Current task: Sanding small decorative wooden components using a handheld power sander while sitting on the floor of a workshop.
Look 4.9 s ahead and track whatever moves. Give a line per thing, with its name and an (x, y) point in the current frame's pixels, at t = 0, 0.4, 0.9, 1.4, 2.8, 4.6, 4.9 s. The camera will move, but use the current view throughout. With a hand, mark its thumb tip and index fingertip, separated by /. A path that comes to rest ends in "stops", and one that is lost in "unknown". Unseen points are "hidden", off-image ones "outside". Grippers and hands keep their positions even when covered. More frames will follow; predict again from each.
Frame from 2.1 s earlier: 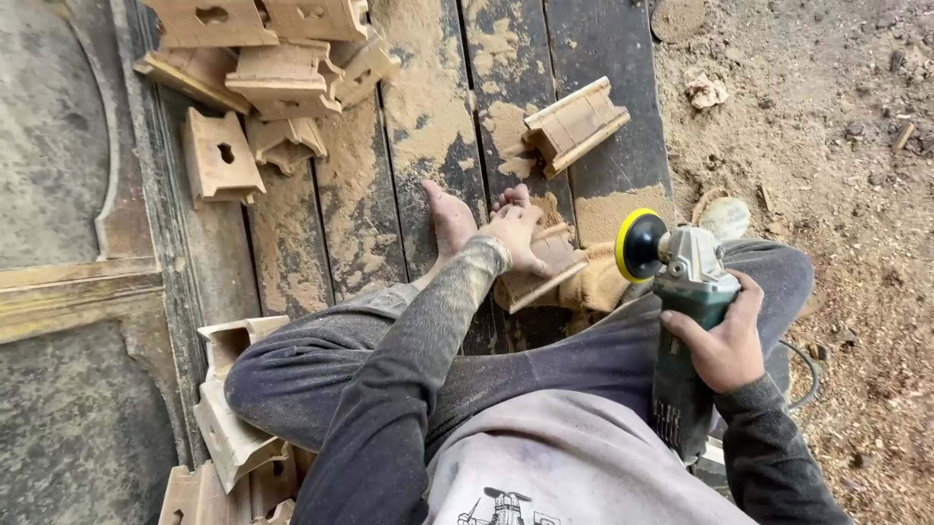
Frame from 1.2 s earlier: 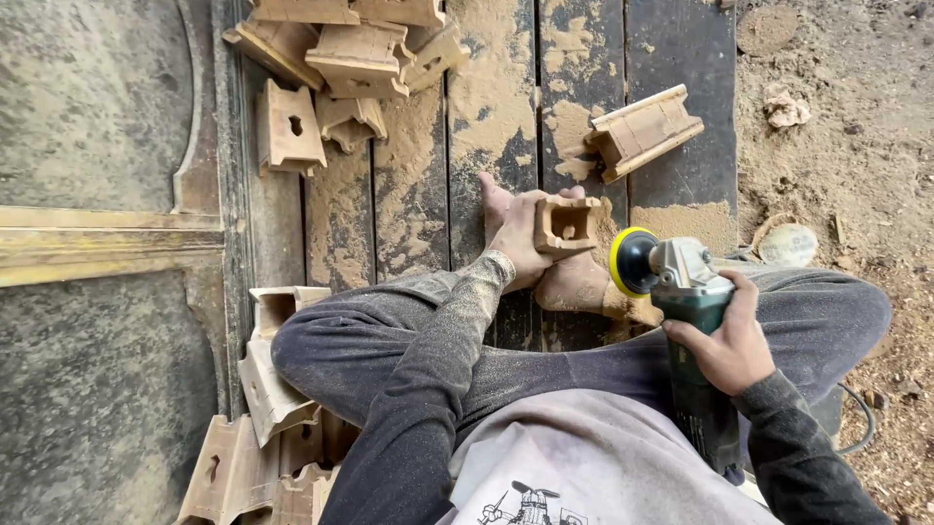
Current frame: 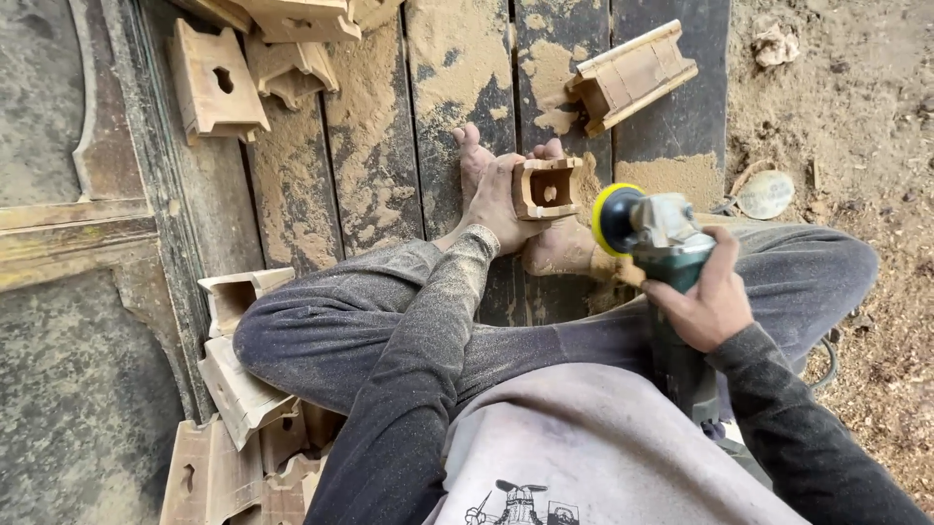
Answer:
green power sander with yellow disc: (673, 271) (650, 265) (653, 260) (635, 232) (673, 229) hidden (698, 292)
hollow wooden block with keyhole: (547, 188) (546, 184) (545, 183) (544, 188) (544, 194) outside outside
left hand: (559, 215)/(536, 152) (560, 213)/(532, 149) (555, 214)/(531, 148) (564, 209)/(556, 171) (553, 222)/(539, 158) outside outside
right hand: (641, 283)/(698, 232) (624, 281)/(679, 228) (628, 278)/(680, 223) (614, 247)/(660, 186) (642, 236)/(701, 180) unknown

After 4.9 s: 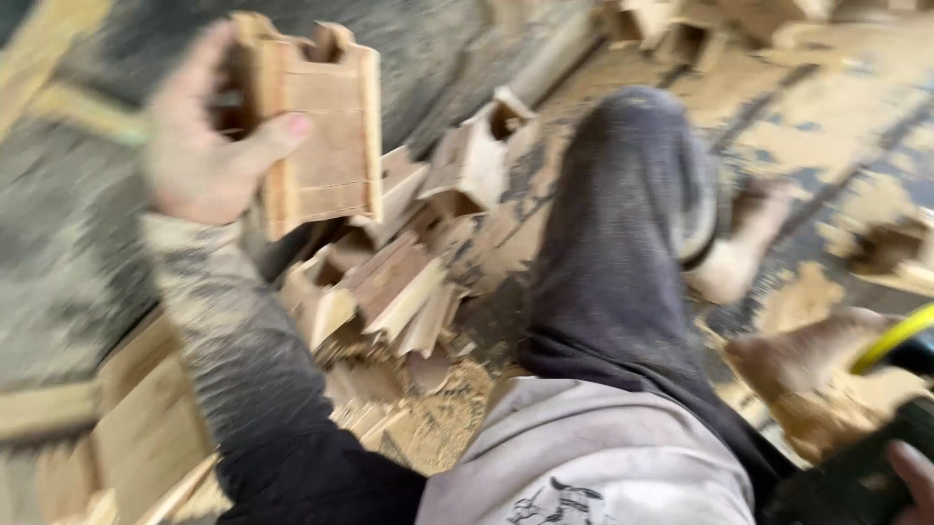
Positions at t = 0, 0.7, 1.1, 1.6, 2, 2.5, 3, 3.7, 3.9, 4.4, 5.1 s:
green power sander with yellow disc: (883, 437) (905, 511) (905, 510) (901, 500) outside outside outside (908, 431) (904, 401) (859, 336) (863, 345)
hollow wooden block with keyhole: (309, 128) outside outside outside stops
hollow wooden block with keyhole: outside outside outside outside outside (765, 36) (824, 229) (802, 286) (799, 270) (762, 263) (769, 263)
left hand: (310, 118)/(246, 26) outside outside (814, 54)/(801, 37) (757, 1)/outside (768, 36)/(760, 30) (793, 216)/(770, 208) (754, 283)/(761, 246) (767, 288)/(762, 250) (745, 311)/(737, 291) (749, 310)/(737, 294)
right hand: (922, 415)/outside (885, 508)/outside (886, 507)/outside (877, 498)/outside (900, 483)/outside (895, 469)/outside (929, 480)/outside (889, 420)/outside (880, 394)/outside (822, 325)/(908, 315) (832, 347)/(920, 336)

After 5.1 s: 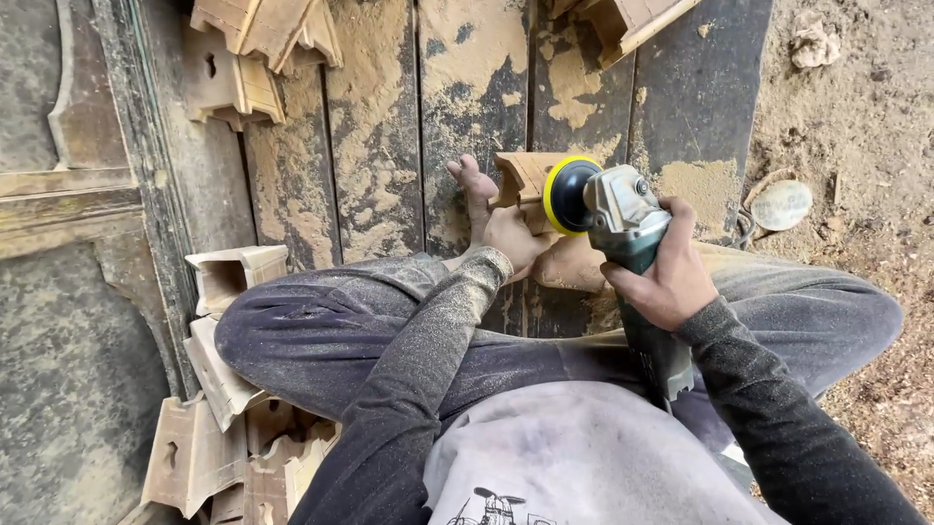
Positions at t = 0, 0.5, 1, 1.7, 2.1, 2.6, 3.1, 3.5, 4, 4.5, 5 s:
green power sander with yellow disc: (633, 248) (675, 243) (712, 269) (580, 262) (613, 265) (657, 260) (721, 271) (630, 253) (597, 254) (643, 249) (701, 251)
hollow wooden block with keyhole: (537, 190) (546, 194) (552, 186) (548, 189) (546, 195) (549, 192) (552, 226) (535, 187) (531, 188) (538, 194) (544, 214)
left hand: (557, 237)/(541, 224) (560, 236)/(533, 223) (520, 215)/(503, 171) (570, 245)/(548, 216) (565, 244)/(550, 234) (558, 239)/(552, 218) (519, 216)/(453, 167) (564, 228)/(542, 210) (545, 236)/(535, 235) (549, 238)/(536, 226) (552, 234)/(539, 222)
right hand: (614, 267)/(664, 206) (645, 249)/(708, 205) (681, 268)/(760, 223) (566, 285)/(601, 214) (592, 285)/(634, 220) (630, 273)/(688, 221) (696, 279)/(776, 241) (600, 268)/(660, 207) (575, 276)/(623, 212) (616, 266)/(669, 211) (674, 251)/(743, 217)

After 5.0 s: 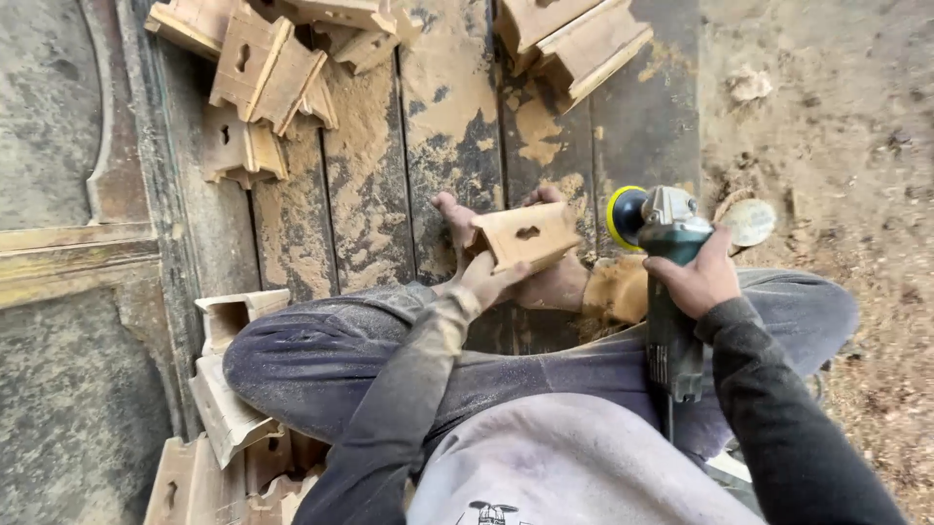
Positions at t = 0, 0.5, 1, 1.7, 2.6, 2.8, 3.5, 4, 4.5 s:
green power sander with yellow disc: (674, 260) (638, 263) (564, 272) (608, 271) (694, 267) (621, 265) (694, 288) (677, 275) (679, 270)
hollow wooden block with keyhole: (527, 238) (520, 230) (517, 221) (524, 224) (525, 235) (512, 229) (469, 115) (499, 73) (496, 81)
hollow wooden block with keyhole: (344, 13) (344, 13) (344, 13) (344, 13) (344, 13) (344, 13) (344, 13) (344, 13) outside
left hand: (534, 253)/(524, 246) (538, 256)/(517, 249) (541, 259)/(529, 253) (542, 263)/(536, 254) (516, 259)/(515, 244) (541, 262)/(512, 244) (477, 125)/(452, 129) (488, 71)/(466, 90) (382, 25)/(379, 22)
right hand: (648, 261)/(708, 226) (613, 278)/(670, 223) (553, 292)/(584, 227) (590, 288)/(630, 233) (668, 274)/(732, 234) (594, 279)/(644, 221) (667, 303)/(730, 254) (660, 294)/(714, 246) (661, 291)/(714, 243)

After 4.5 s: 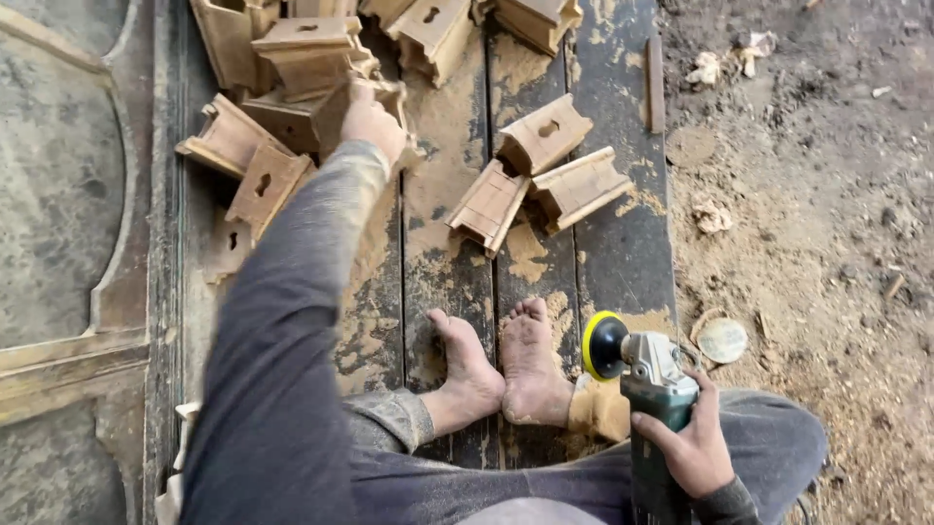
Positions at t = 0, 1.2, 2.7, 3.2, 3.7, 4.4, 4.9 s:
green power sander with yellow disc: (657, 401) (605, 389) (609, 381) (644, 399) (534, 406) (564, 403) (601, 396)
hollow wooden block with keyhole: (359, 117) (499, 339) stops
left hand: (389, 159)/(386, 154) (529, 367)/(497, 345) (513, 371)/(504, 355) (503, 369)/(489, 351) (531, 387)/(515, 363) (524, 388)/(516, 375) (511, 387)/(501, 369)
right hand: (641, 423)/(688, 375) (579, 395)/(622, 344) (589, 387)/(635, 347) (617, 411)/(672, 368) (523, 428)/(550, 369) (549, 424)/(584, 370) (581, 414)/(624, 365)

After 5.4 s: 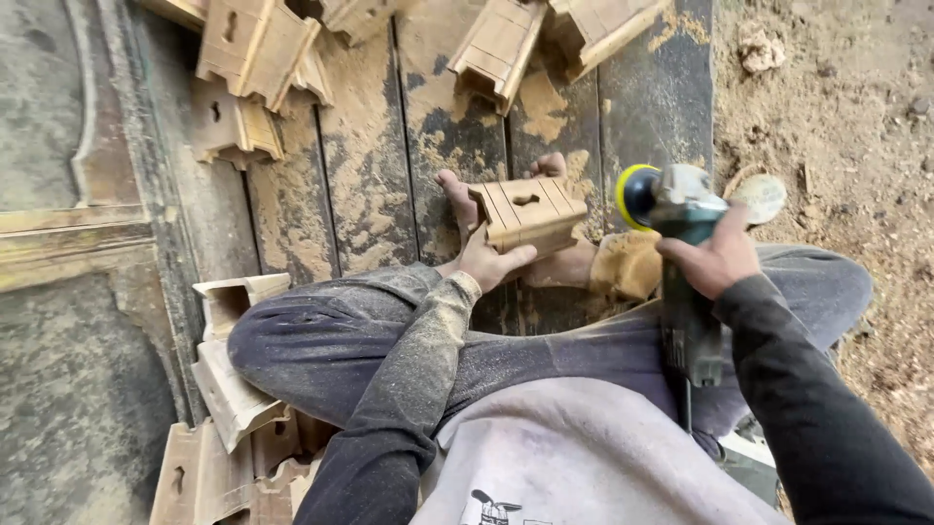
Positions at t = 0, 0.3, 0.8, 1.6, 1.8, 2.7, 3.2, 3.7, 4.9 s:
green power sander with yellow disc: (686, 236) (690, 248) (560, 255) (623, 239) (635, 239) (605, 245) (570, 240) (595, 238) (711, 246)
hollow wooden block with keyhole: (527, 213) (526, 219) (516, 202) (516, 202) (518, 203) (510, 197) (514, 197) (514, 199) (526, 216)
left hand: (529, 243)/(511, 215) (527, 231)/(518, 206) (539, 244)/(520, 238) (538, 243)/(527, 231) (538, 243)/(524, 231) (553, 239)/(518, 222) (534, 245)/(521, 247) (537, 245)/(521, 236) (522, 238)/(519, 199)
right hand: (661, 244)/(728, 202) (664, 263)/(729, 215) (547, 273)/(576, 206) (604, 260)/(648, 205) (616, 254)/(665, 204) (583, 262)/(626, 200) (554, 264)/(588, 199) (582, 263)/(618, 200) (683, 251)/(747, 213)

